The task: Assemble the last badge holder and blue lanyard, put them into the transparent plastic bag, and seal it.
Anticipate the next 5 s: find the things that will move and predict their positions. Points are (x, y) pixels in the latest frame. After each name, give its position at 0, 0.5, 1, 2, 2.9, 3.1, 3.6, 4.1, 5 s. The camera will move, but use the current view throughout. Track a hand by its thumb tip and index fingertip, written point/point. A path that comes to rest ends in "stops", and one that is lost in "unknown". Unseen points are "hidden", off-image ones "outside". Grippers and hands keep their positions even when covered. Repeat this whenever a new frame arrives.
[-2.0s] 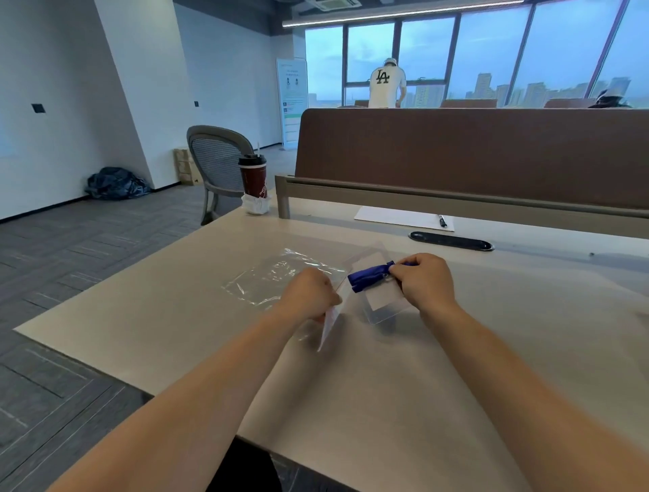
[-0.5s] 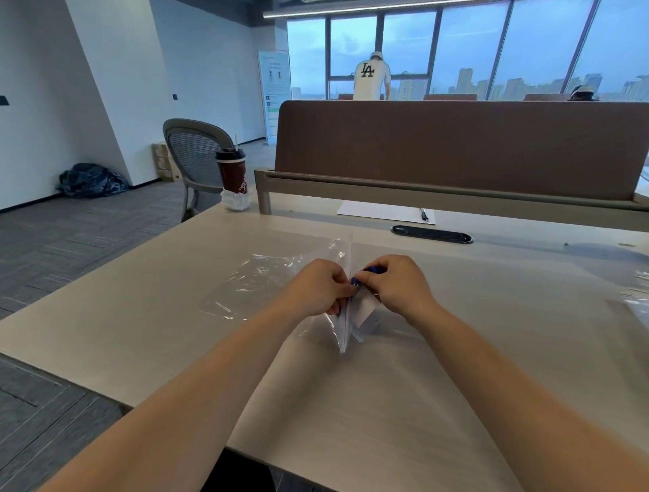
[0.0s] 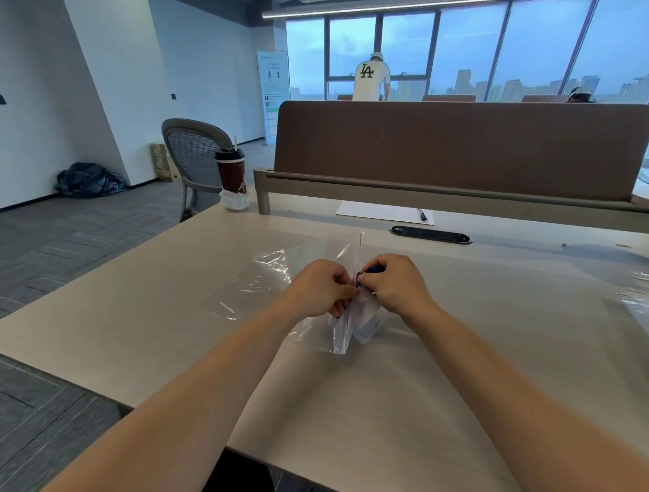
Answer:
badge holder with blue lanyard: (368, 307) (364, 309) (357, 312) (360, 309) (380, 302) (368, 301) (415, 268) (438, 288) (406, 295)
clear zip bag: (284, 284) (284, 284) (276, 286) (321, 293) (324, 278) (322, 286) (339, 295) (332, 291) (332, 295)
left hand: (352, 288)/(346, 295) (347, 278)/(342, 292) (331, 281)/(334, 291) (315, 270)/(313, 276) (295, 269)/(298, 259) (322, 265)/(313, 262) (351, 269)/(341, 280) (392, 273)/(383, 288) (386, 280)/(392, 292)
right hand: (361, 277)/(359, 277) (356, 273)/(360, 273) (353, 272)/(354, 274) (369, 276)/(369, 279) (392, 270)/(391, 274) (377, 272)/(378, 276) (436, 245)/(441, 243) (459, 273)/(459, 276) (404, 286)/(405, 295)

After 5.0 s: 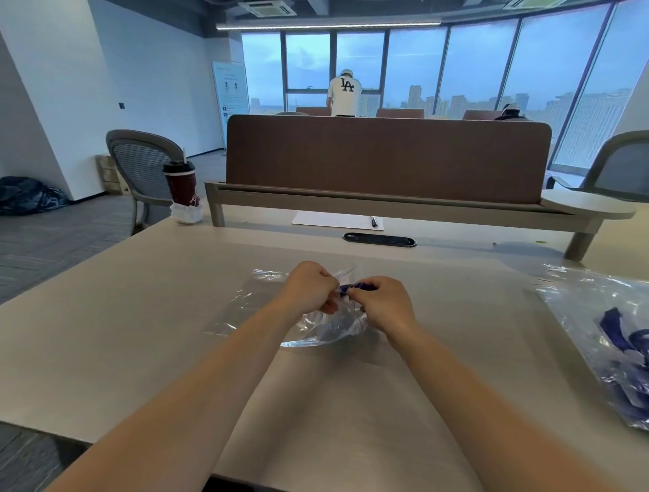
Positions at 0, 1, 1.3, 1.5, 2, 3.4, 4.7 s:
badge holder with blue lanyard: (350, 297) (327, 329) (312, 328) (304, 320) (300, 315) (290, 319) (291, 318)
clear zip bag: (279, 302) (284, 300) (291, 308) (300, 304) (306, 297) (298, 313) (297, 313)
left hand: (330, 284)/(336, 295) (335, 311)/(318, 303) (289, 349)/(287, 354) (260, 316)/(272, 324) (271, 287)/(264, 281) (247, 296)/(253, 300) (253, 291)/(253, 294)
right hand: (348, 289)/(349, 297) (363, 297)/(352, 269) (360, 292)/(345, 289) (349, 279)/(341, 285) (356, 259)/(369, 286) (282, 300)/(285, 291) (275, 291)/(275, 289)

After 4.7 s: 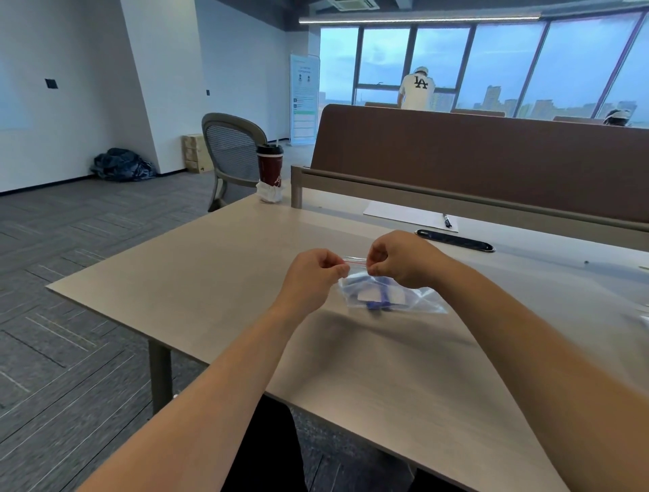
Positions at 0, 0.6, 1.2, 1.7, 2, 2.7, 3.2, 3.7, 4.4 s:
badge holder with blue lanyard: (379, 295) (378, 295) (375, 297) (379, 296) (375, 297) (380, 295) (401, 302) (407, 300) (400, 301)
clear zip bag: (385, 291) (386, 293) (384, 295) (388, 291) (383, 290) (395, 288) (412, 295) (417, 293) (412, 291)
left hand: (347, 265)/(348, 268) (349, 266)/(352, 269) (349, 267)/(352, 272) (343, 263)/(347, 269) (340, 269)/(340, 272) (371, 268)/(369, 271) (405, 271)/(403, 269) (399, 272)/(402, 278) (379, 267)/(375, 271)
right hand: (367, 268)/(366, 266) (361, 267)/(359, 268) (356, 269)/(356, 269) (359, 266)/(360, 268) (397, 273)/(398, 276) (407, 273)/(405, 274) (423, 277)/(422, 279) (444, 279)/(445, 282) (441, 274)/(442, 275)

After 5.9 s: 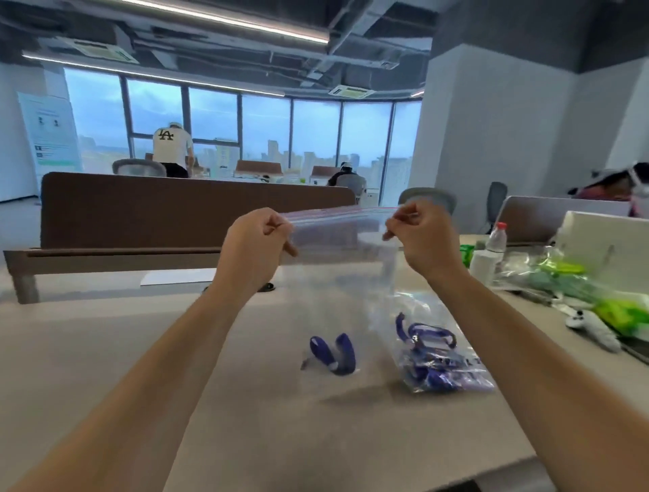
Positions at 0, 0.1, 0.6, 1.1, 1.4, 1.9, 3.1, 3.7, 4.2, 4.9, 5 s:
badge holder with blue lanyard: (333, 355) (395, 359) (459, 328) (433, 346) (432, 346) (437, 360) (445, 375) (386, 298) (291, 227) (148, 176) (147, 173)
clear zip bag: (338, 294) (392, 297) (452, 301) (433, 333) (433, 340) (439, 345) (443, 344) (393, 277) (319, 217) (183, 164) (179, 161)
stack of bagged blue lanyards: (436, 345) (436, 345) (436, 345) (436, 345) (436, 345) (436, 345) (461, 323) (417, 249) (332, 185) (180, 111) (178, 110)
left hand: (283, 222)/(288, 234) (334, 217)/(337, 229) (396, 242)/(400, 252) (376, 283)/(374, 286) (382, 293)/(373, 302) (386, 282)/(378, 289) (397, 289)/(392, 287) (367, 239)/(365, 238) (292, 188)/(298, 181) (157, 138)/(161, 128) (151, 136)/(154, 128)
right hand: (386, 220)/(391, 220) (434, 212)/(440, 214) (466, 238)/(464, 238) (441, 291)/(442, 294) (437, 300)/(439, 302) (413, 281)/(415, 280) (437, 287)/(440, 282) (419, 237)/(422, 231) (346, 194)/(354, 193) (222, 139)/(224, 129) (217, 137)/(220, 127)

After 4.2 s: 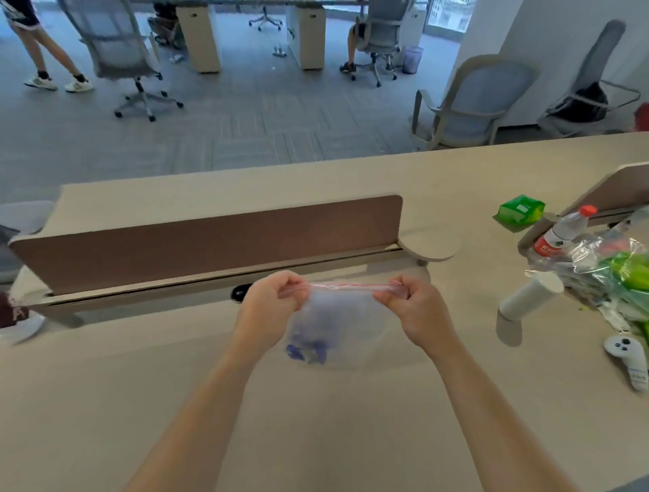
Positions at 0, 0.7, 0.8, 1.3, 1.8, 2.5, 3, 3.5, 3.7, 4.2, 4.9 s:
badge holder with blue lanyard: (307, 352) (120, 405) (117, 409) outside outside hidden hidden hidden hidden outside outside
clear zip bag: (340, 325) (156, 348) (149, 354) (6, 460) outside hidden hidden hidden hidden outside outside
stack of bagged blue lanyards: (360, 333) (137, 361) (132, 368) (29, 456) outside hidden hidden hidden hidden outside outside
left hand: (305, 299)/(312, 293) (102, 302)/(99, 289) (92, 311)/(90, 302) outside unknown
right hand: (376, 293)/(387, 296) (195, 281)/(194, 273) (188, 287)/(187, 282) (38, 338)/(24, 335) outside unknown

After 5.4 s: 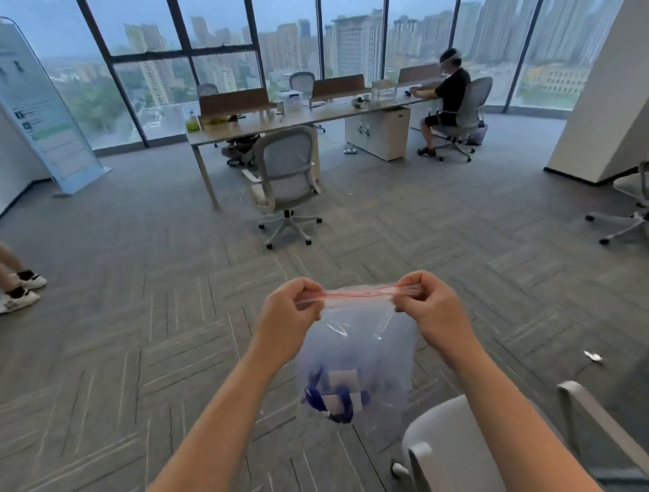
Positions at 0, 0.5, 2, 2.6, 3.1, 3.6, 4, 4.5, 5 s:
badge holder with blue lanyard: (333, 401) (373, 245) (575, 152) outside outside outside outside outside outside
clear zip bag: (356, 355) (393, 225) (600, 149) outside outside outside outside outside outside
stack of bagged blue lanyards: (378, 361) (404, 231) (603, 153) outside outside outside outside outside outside
left hand: (317, 311)/(324, 299) (374, 200)/(380, 192) (609, 135)/(619, 128) outside outside outside outside outside outside
right hand: (393, 303)/(395, 292) (425, 203)/(428, 196) (640, 146)/(645, 142) outside outside outside outside outside outside

